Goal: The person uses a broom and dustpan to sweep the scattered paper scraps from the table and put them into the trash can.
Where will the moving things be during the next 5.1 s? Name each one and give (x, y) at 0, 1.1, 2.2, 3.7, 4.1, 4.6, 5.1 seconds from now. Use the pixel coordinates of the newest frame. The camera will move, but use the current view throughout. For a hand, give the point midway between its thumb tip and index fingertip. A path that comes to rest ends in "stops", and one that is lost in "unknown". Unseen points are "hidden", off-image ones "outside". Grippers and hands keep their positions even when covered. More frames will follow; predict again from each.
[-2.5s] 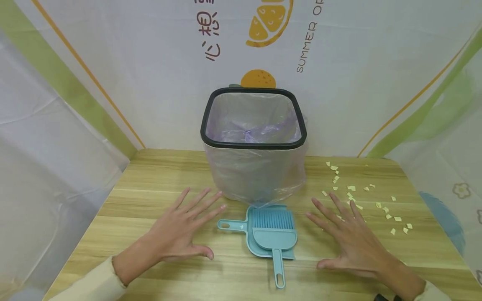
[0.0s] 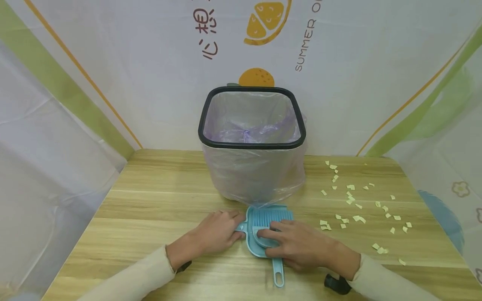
light blue dustpan: (267, 231) (275, 228) stops
light blue hand brush: (273, 235) (323, 208) (377, 194) (350, 203) (360, 203) (357, 208) (349, 202)
pile of pale yellow paper scraps: (347, 215) (347, 215) (347, 215) (337, 217) (337, 218) (336, 218) (331, 218)
left hand: (241, 228) (249, 227) (252, 225) stops
right hand: (269, 255) (324, 212) (381, 183) (348, 199) (360, 197) (356, 198) (350, 193)

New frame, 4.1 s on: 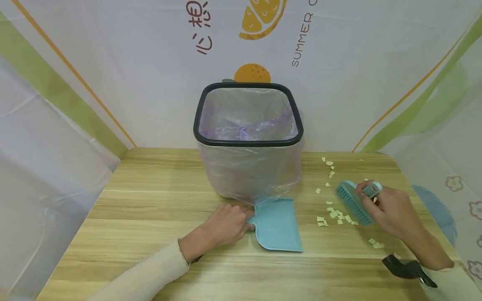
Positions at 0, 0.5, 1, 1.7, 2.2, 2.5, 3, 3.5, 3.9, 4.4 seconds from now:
light blue hand brush: (357, 200) (354, 204) (346, 199) (328, 190) (334, 201) (353, 204) (344, 207) (327, 207) (334, 207) (334, 214)
pile of pale yellow paper scraps: (335, 216) (333, 215) (329, 215) (328, 215) (327, 218) (327, 219) (326, 217) (319, 219) (316, 221) (316, 221)
right hand: (357, 193) (353, 195) (346, 190) (330, 193) (338, 202) (352, 198) (341, 200) (324, 203) (332, 203) (334, 206)

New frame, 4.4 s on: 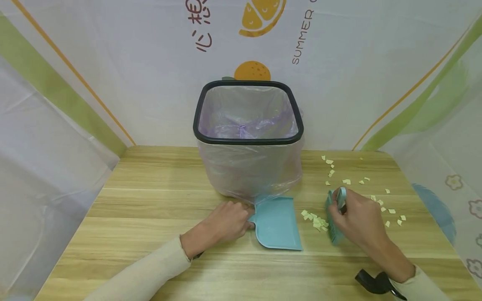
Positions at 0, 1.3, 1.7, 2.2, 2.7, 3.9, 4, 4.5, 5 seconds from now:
light blue hand brush: (334, 212) (326, 209) (322, 210) (313, 211) (301, 208) (308, 210) (310, 211) (288, 212) (307, 212)
pile of pale yellow paper scraps: (316, 220) (311, 218) (310, 219) (305, 221) (298, 223) (287, 219) (287, 219) (282, 223) (278, 224)
right hand: (334, 205) (323, 202) (319, 202) (312, 204) (302, 206) (308, 204) (311, 204) (289, 212) (307, 209)

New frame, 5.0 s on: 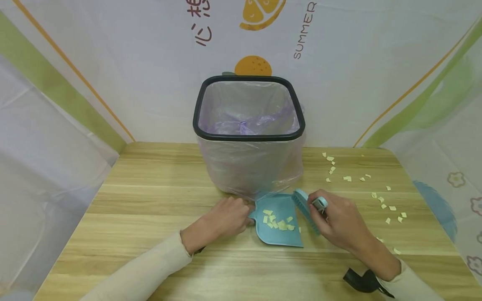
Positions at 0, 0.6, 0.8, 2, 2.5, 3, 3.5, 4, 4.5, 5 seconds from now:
light blue dustpan: (276, 220) (275, 220) (273, 220) (269, 221) (269, 220) (268, 221) (269, 221) (268, 221) (271, 224) (281, 231)
light blue hand brush: (308, 209) (311, 213) (311, 213) (309, 214) (303, 215) (293, 208) (300, 215) (300, 210) (315, 210) (319, 209)
pile of pale yellow paper scraps: (278, 222) (277, 221) (276, 221) (271, 222) (271, 222) (270, 223) (270, 223) (270, 223) (274, 226) (282, 235)
left hand: (249, 219) (249, 218) (248, 218) (242, 219) (241, 220) (241, 220) (242, 218) (242, 218) (245, 223) (250, 231)
right hand: (308, 206) (310, 208) (310, 208) (308, 209) (301, 208) (293, 204) (297, 209) (301, 205) (319, 202) (321, 198)

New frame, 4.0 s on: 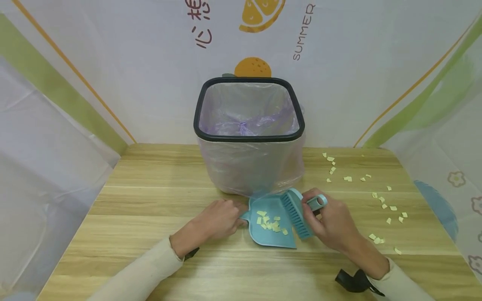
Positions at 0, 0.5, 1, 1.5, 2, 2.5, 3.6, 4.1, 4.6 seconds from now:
light blue dustpan: (269, 222) (272, 224) (281, 232) (290, 231) (294, 218) (297, 182) (240, 94) (241, 92) (246, 86)
light blue hand brush: (300, 211) (316, 210) (319, 209) (320, 210) (326, 203) hidden (319, 211) stops
pile of pale yellow paper scraps: (270, 223) (274, 227) (283, 235) (291, 236) (296, 223) (300, 189) (244, 100) (251, 128) hidden
left hand: (243, 219) (246, 224) (251, 231) (254, 232) (254, 218) (251, 184) (203, 102) (208, 84) (213, 83)
right hand: (301, 205) (319, 202) (321, 198) stops

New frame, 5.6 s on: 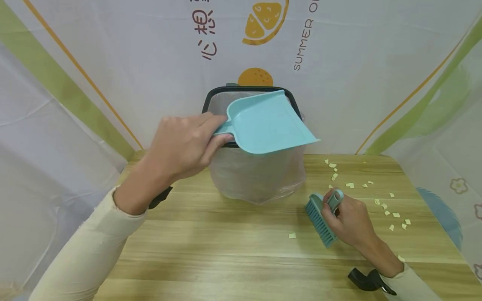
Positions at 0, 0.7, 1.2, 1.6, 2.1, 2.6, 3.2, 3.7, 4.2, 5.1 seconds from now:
light blue dustpan: hidden (287, 194) (286, 227) (276, 237) (268, 234) (265, 234) (265, 238) stops
light blue hand brush: hidden (333, 210) (325, 217) (322, 217) (322, 216) (322, 216) (322, 216) (322, 216) (334, 208) (414, 202)

